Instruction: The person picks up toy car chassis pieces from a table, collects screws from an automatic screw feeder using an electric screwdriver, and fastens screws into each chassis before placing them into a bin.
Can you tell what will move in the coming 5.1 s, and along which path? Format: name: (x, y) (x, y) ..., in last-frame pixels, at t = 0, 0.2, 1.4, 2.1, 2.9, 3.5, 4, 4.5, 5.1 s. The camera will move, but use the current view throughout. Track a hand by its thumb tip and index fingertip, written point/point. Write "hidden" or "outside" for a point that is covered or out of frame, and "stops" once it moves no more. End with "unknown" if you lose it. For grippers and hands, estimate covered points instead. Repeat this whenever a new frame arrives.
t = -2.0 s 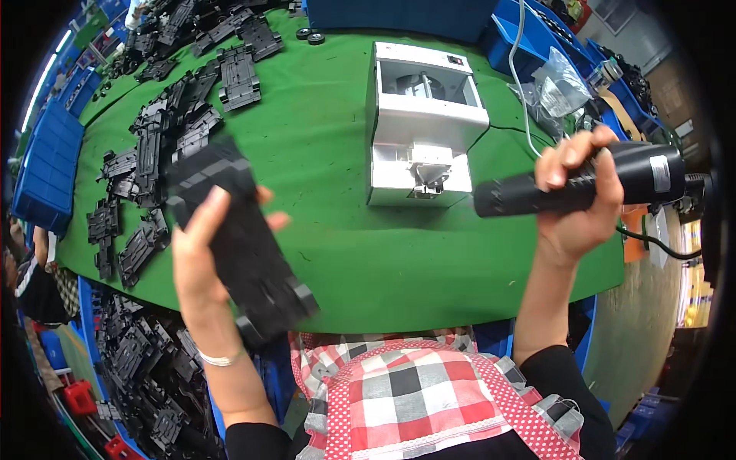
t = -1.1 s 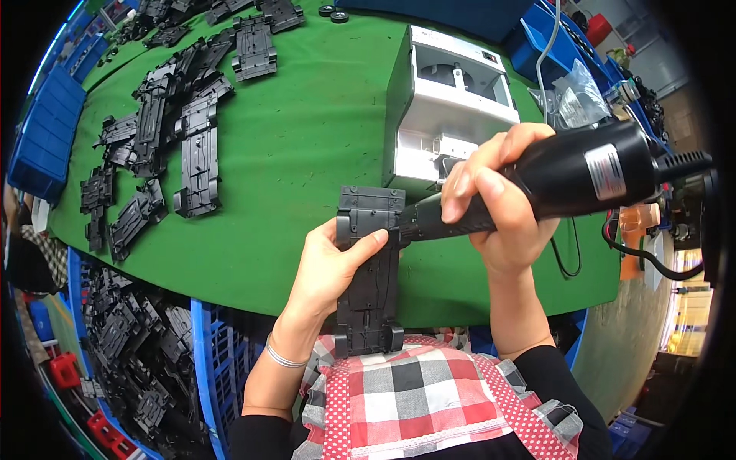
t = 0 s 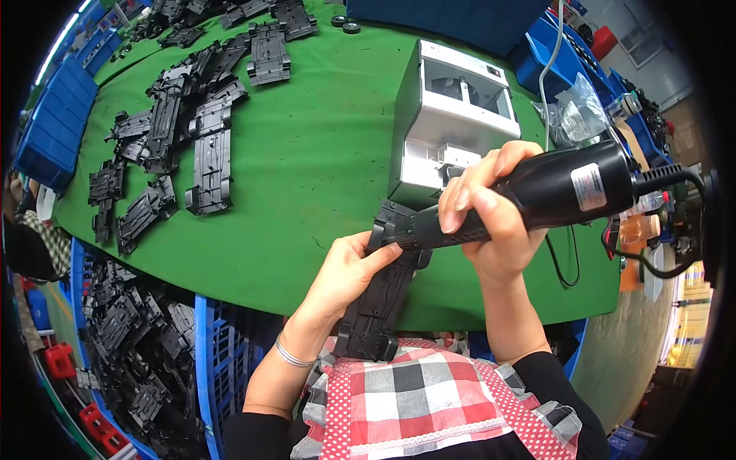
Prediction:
black electric screwdriver: (523, 198) (519, 241) (515, 238) (562, 172) (553, 202) (614, 266) (609, 241) (567, 161) (535, 197)
black toy car chassis: (385, 283) (385, 289) (333, 220) (324, 215) (354, 221) (583, 297) (604, 297) stops
black toy car chassis: (210, 170) (210, 170) (210, 170) (210, 170) (210, 170) (212, 172) (231, 185) (361, 272) (376, 272)
left hand: (400, 248)/(406, 247) (404, 256)/(413, 251) (375, 258)/(376, 230) (365, 243)/(367, 233) (395, 273)/(401, 259) (227, 130)/(197, 101) (190, 142)/(245, 106) (358, 224)/(367, 218) (384, 233)/(385, 222)
right hand: (481, 190)/(502, 160) (443, 241)/(483, 207) (454, 239)/(490, 210) (545, 150)/(558, 136) (549, 209)/(539, 171) (602, 287)/(610, 264) (636, 221)/(629, 209) (528, 135)/(552, 120) (499, 181)/(519, 155)

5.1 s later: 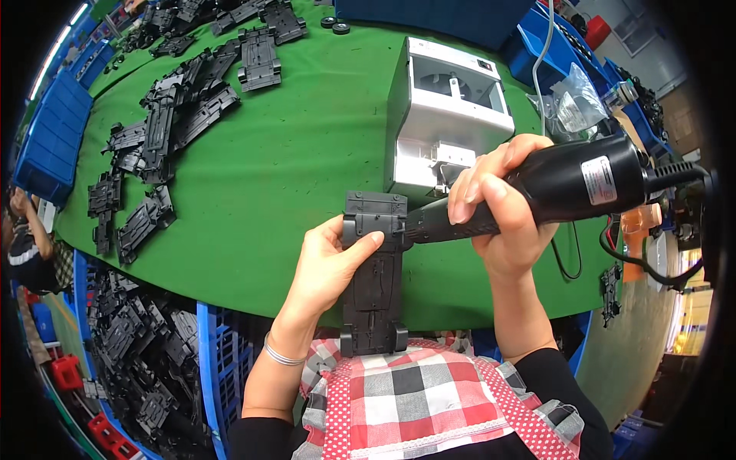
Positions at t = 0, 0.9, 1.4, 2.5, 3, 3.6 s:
black electric screwdriver: (529, 193) (556, 141) (501, 196) (526, 215) (526, 233) (547, 181)
black toy car chassis: (374, 274) (384, 282) (384, 284) (320, 227) (337, 226) (319, 215)
left hand: (380, 234)/(380, 223) (391, 249)/(397, 245) (394, 251)/(401, 245) (360, 259)/(354, 226) (370, 267)/(378, 248) (365, 245)/(371, 236)
right hand: (491, 178)/(511, 150) (524, 116)/(537, 115) (453, 188)/(474, 164) (513, 207)/(520, 171) (482, 254)/(501, 202) (531, 166)/(540, 134)

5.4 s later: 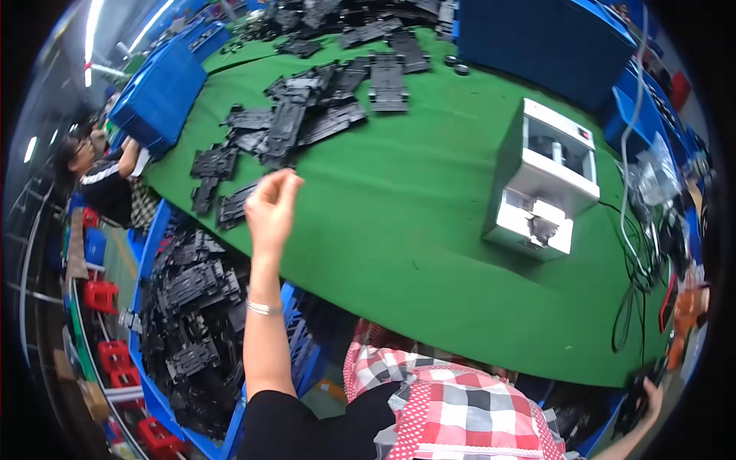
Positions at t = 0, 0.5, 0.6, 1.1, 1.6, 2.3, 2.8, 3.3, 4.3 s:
black electric screwdriver: (644, 393) (626, 422) (629, 411) (678, 297) (641, 248) (594, 253) (616, 268) (613, 245) (632, 251)
black toy car chassis: (214, 162) (214, 162) (215, 162) (217, 145) (447, 292) (462, 308) (460, 317) (463, 310) (446, 323)
left hand: (287, 184)/(285, 179) (211, 146)/(187, 167) (220, 149)/(190, 166) (237, 142)/(209, 123) (446, 263)/(458, 245) (473, 269)/(476, 264) (476, 287)/(480, 279) (478, 281)/(485, 277) (452, 362)/(468, 338)
right hand: (618, 330)/(626, 309) (644, 404)/(638, 406) (654, 388)/(648, 390) (699, 277)/(696, 261) (633, 219)/(649, 202) (565, 240)/(581, 219) (613, 253)/(624, 232) (607, 224)/(616, 210) (637, 230)/(647, 211)

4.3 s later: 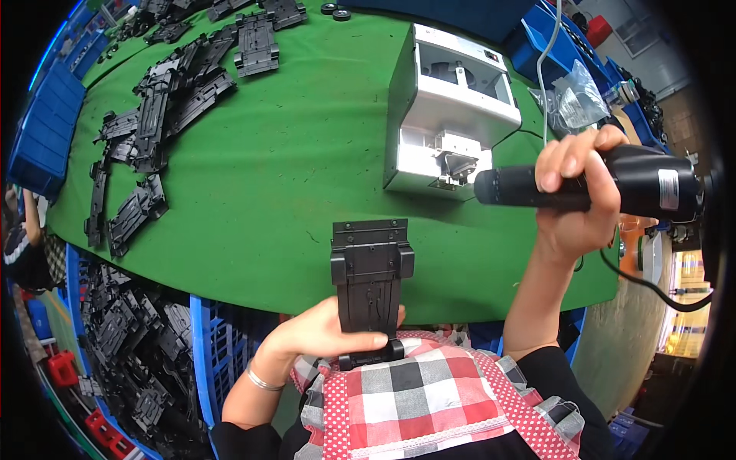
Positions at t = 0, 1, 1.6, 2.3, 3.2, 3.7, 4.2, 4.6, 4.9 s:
black electric screwdriver: (587, 184) (525, 233) (568, 146) (519, 247) (605, 263) (610, 221) (570, 124) (537, 179) (530, 196)
black toy car chassis: (370, 292) (330, 214) (329, 207) (328, 202) (581, 300) hidden hidden hidden hidden
black toy car chassis: (136, 213) (136, 213) (136, 213) (136, 213) (136, 213) (322, 265) (387, 281) (386, 281) (382, 288)
left hand: (388, 338)/(399, 306) (376, 252)/(376, 229) (371, 242)/(379, 231) (377, 233)/(383, 230) (143, 222)/(153, 169) (317, 198)/(331, 183) (388, 232)/(394, 222) (392, 236)/(396, 224) (394, 241)/(399, 229)
right hand: (590, 159)/(598, 136) (455, 238)/(492, 204) (549, 117)/(561, 107) (445, 248)/(485, 216) (592, 287)/(599, 248) (636, 200)/(629, 182) (535, 105)/(548, 94) (495, 167)/(512, 143) (479, 191)/(500, 166)

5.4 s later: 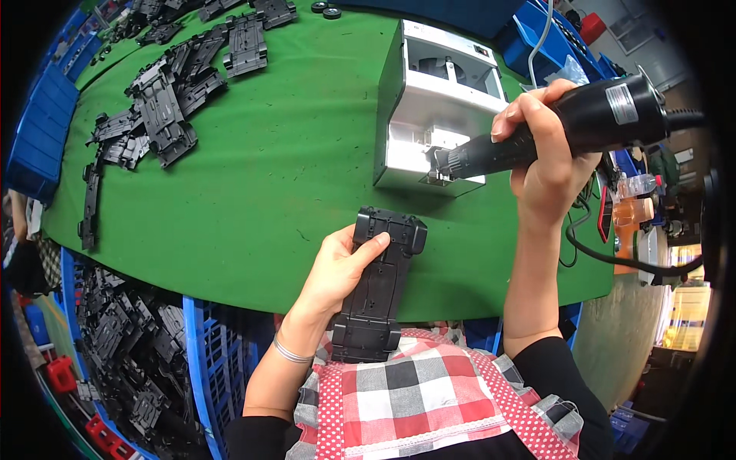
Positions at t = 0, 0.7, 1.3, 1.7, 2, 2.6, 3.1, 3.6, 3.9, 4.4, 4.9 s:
black electric screwdriver: (558, 129) (500, 182) (570, 163) (537, 197) (506, 221) (573, 169) (521, 210) (504, 227) (484, 155) (598, 261) (593, 203)
black toy car chassis: (377, 285) (376, 286) (369, 289) (328, 226) (332, 223) (322, 216) (329, 205) (333, 209) (380, 220) (569, 293) hidden
black toy car chassis: (162, 114) (162, 114) (162, 114) (162, 114) (162, 114) (162, 114) (162, 114) (162, 114) (162, 114) (164, 110) (277, 204)
left hand: (387, 237)/(394, 235) (387, 238)/(397, 235) (367, 352)/(388, 302) (359, 263)/(356, 234) (367, 258)/(366, 240) (354, 250)/(359, 237) (366, 232)/(369, 221) (377, 240)/(382, 237) (412, 272)/(416, 253) (181, 84)/(139, 81) (269, 152)/(283, 144)
right hand: (531, 101)/(543, 96) (443, 178)/(468, 148) (551, 125)/(569, 114) (523, 179)/(540, 152) (458, 218)/(489, 186) (554, 131)/(569, 117) (495, 195)/(520, 168) (442, 230)/(480, 198) (433, 200)/(445, 144) (589, 279)/(596, 252) (619, 188)/(612, 164)

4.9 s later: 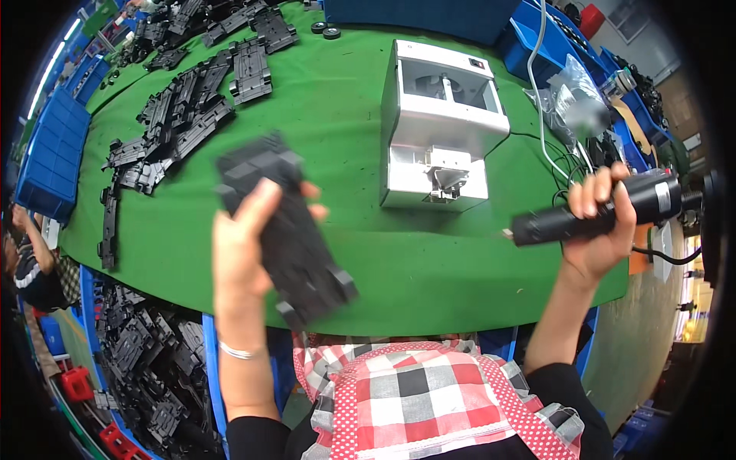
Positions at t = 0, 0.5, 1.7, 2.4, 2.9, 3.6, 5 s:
black electric screwdriver: (598, 210) (548, 138) (557, 160) (481, 231) (572, 181) (505, 241) (499, 255)
black toy car chassis: (285, 230) (376, 285) (383, 292) (380, 294) (375, 306) (325, 238) (324, 229)
left hand: (274, 182)/(288, 172) (380, 247)/(384, 241) (390, 258)/(396, 250) (389, 258)/(394, 251) (389, 361)/(402, 318) (367, 269)/(358, 229) (376, 256)/(377, 249)
right hand: (624, 193)/(617, 167) (523, 115)/(532, 104) (537, 125)/(552, 115) (413, 232)/(449, 205) (563, 146)/(576, 131) (460, 238)/(488, 205) (448, 256)/(483, 223)

